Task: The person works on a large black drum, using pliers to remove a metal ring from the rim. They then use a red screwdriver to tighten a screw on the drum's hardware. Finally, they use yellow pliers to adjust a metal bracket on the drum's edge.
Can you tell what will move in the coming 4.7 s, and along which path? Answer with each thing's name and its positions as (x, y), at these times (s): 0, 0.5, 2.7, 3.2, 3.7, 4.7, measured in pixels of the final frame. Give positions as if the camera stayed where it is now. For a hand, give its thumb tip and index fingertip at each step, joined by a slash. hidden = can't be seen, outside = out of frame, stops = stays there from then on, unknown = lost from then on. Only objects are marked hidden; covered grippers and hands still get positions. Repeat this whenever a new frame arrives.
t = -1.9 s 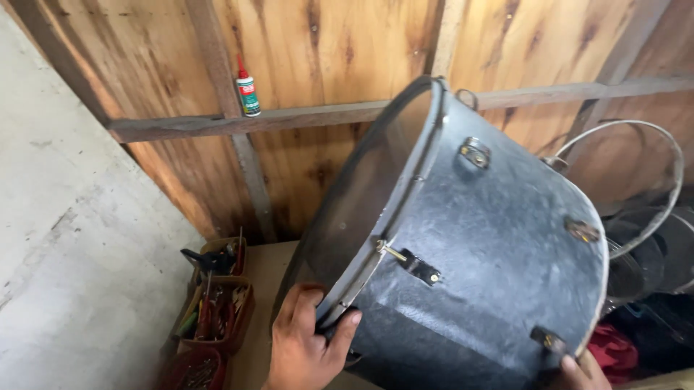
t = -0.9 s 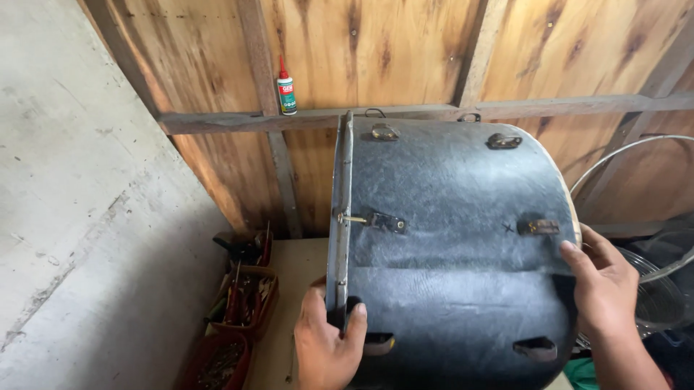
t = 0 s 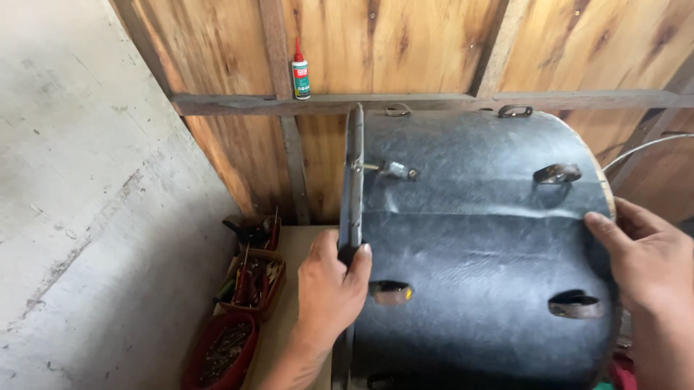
large black drum: (477, 249) (478, 249) (477, 232) (452, 217) stops
small silver wrench: (297, 336) (297, 336) (297, 336) (277, 294) (243, 222) (217, 247)
left hand: (363, 248)/(347, 251) (378, 201)/(365, 207) (293, 361)/(295, 364) unknown
right hand: (589, 216)/(597, 199) (578, 200)/(599, 175) (565, 219)/(573, 193) (449, 131)/(447, 116) (392, 119)/(391, 101) (394, 119)/(389, 106)

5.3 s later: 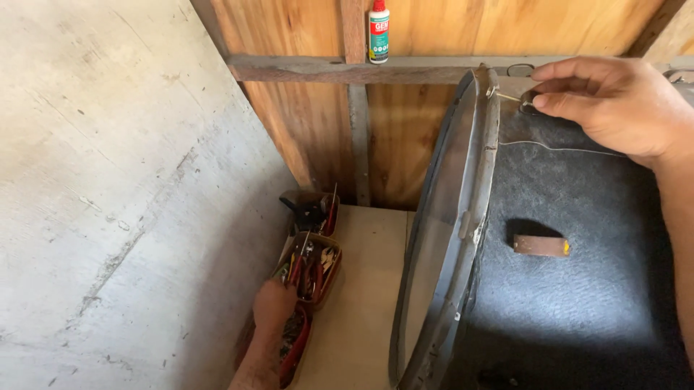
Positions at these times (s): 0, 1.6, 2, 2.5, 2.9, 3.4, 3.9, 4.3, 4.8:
small silver wrench: hidden hidden outside (477, 1) (514, 7) (542, 19) (568, 86) (545, 142) (436, 84)
red and black pliers: (293, 273) outside outside outside outside outside (629, 2) (627, 38) (659, 92)
left hand: (292, 287)/(287, 295) outside outside (489, 16)/(464, 46) (578, 42)/(545, 17) (593, 35)/(552, 42) (583, 85)/(567, 67) (551, 121)/(580, 89) (481, 87)/(466, 91)
right hand: (540, 105)/(533, 81) outside outside outside outside outside (587, 42)/outside (575, 105)/outside (655, 138)/outside

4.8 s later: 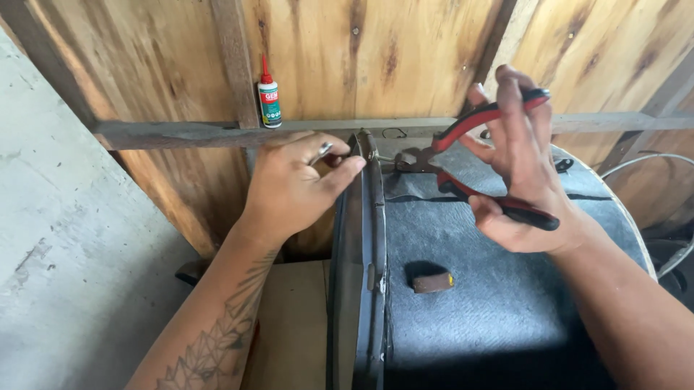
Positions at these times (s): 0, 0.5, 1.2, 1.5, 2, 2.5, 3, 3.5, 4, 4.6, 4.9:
small silver wrench: (320, 154) (289, 207) (293, 241) (293, 241) (313, 258) (350, 281) (349, 277) (330, 268) (184, 289) (136, 312) hidden
red and black pliers: (472, 163) (444, 206) (441, 210) (440, 210) (437, 205) (433, 210) (433, 211) (435, 210) (292, 276) (179, 329) (189, 339)
left hand: (356, 158)/(345, 162) (324, 200)/(316, 200) (323, 237)/(316, 238) (322, 236)/(313, 239) (338, 247)/(333, 244) (378, 264)/(356, 249) (387, 266)/(362, 248) (365, 261)/(348, 251) (237, 267)/(242, 276) (172, 312)/(192, 299) (202, 353)/(193, 361)
right hand: (478, 194)/(508, 78) (441, 245)/(459, 173) (419, 241)/(432, 210) (406, 260)/(454, 167) (419, 289)/(456, 154) (413, 309)/(452, 188) (419, 276)/(472, 226) (425, 276)/(485, 218) unknown

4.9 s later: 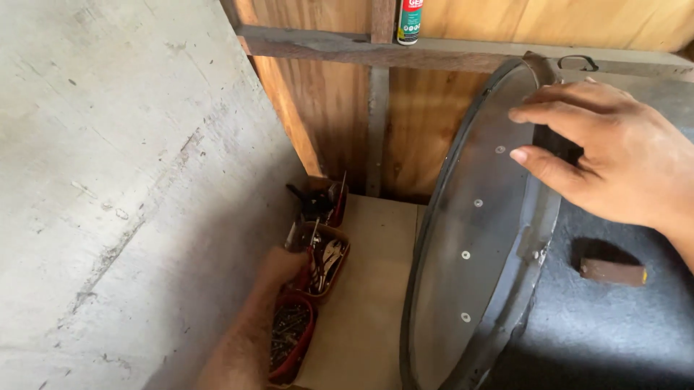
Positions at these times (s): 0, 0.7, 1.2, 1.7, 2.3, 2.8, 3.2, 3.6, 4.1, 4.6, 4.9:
small silver wrench: hidden hidden hidden (405, 170) (397, 234) (384, 255) (345, 258) (340, 257) (348, 258) (366, 264) (373, 266)
red screwdriver: hidden (308, 252) (302, 253) (520, 186) outside outside outside (693, 28) (654, 35) (634, 53) (654, 58)
left hand: (307, 256)/(297, 259) (312, 268)/(303, 273) (305, 259)/(298, 271) (484, 180)/(475, 186) (458, 230)/(457, 229) (438, 250)/(432, 247) (396, 247)/(394, 240) (390, 246)/(387, 240) (396, 249)/(395, 245) (410, 253)/(407, 251) (417, 254)/(413, 254)
right hand: (521, 153)/(517, 112) (525, 162)/(521, 129) (527, 166)/(522, 128) (468, 297)/(453, 291) outside outside outside outside outside (669, 29)/(665, 13) (692, 33)/(679, 16)

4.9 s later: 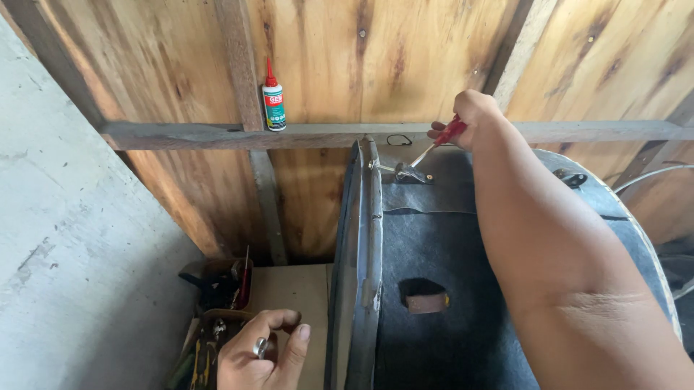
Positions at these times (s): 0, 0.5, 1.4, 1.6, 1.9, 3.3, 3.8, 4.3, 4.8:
small silver wrench: (260, 349) (258, 362) (245, 373) (246, 372) (246, 370) (251, 372) (249, 375) (237, 370) (266, 348)
red screwdriver: (447, 134) (441, 140) (443, 135) (443, 134) (442, 134) (440, 142) (438, 146) (512, 32) (511, 256)
left hand: (302, 324)/(300, 324) (302, 336)/(298, 329) (290, 342)/(290, 339) (290, 342)/(289, 339) (290, 343)/(287, 337) (293, 344)/(291, 339) (290, 346)/(288, 342) (284, 338)/(287, 342) (310, 329)/(306, 326)
right hand: (463, 117)/(456, 106) (464, 116)/(447, 126) (462, 100)/(461, 119) (460, 96)/(459, 119) (458, 98)/(457, 118) (462, 126)/(450, 134) (435, 121)/(455, 127) (544, 15)/(563, 14) (539, 308)/(551, 293)

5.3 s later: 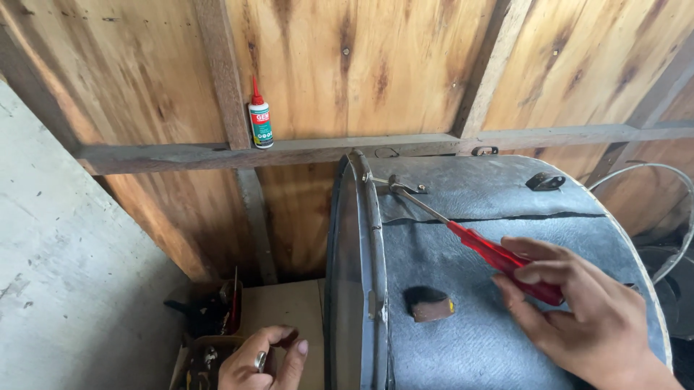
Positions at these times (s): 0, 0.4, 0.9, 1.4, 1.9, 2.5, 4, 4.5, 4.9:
small silver wrench: (260, 362) (264, 359) (264, 358) (267, 356) (271, 355) (263, 359) (262, 349) (264, 300) (297, 224)
red screwdriver: (477, 245) (467, 239) (472, 237) (467, 230) (470, 224) (441, 253) (470, 229) stops
left hand: (304, 340)/(296, 336) (307, 338)/(299, 333) (304, 337)/(297, 331) (306, 339)/(298, 332) (309, 338)/(303, 333) (300, 344)/(295, 339) (298, 337)/(292, 331) (272, 317)/(284, 297) (297, 241)/(308, 231)
right hand: (496, 278)/(517, 275) (498, 278)/(474, 238) (495, 266)/(482, 245) (486, 253)/(475, 229) (492, 243)/(477, 235) (446, 312)/(445, 299) (484, 254)/(475, 223) (482, 249)/(470, 232) (479, 247)/(503, 247)

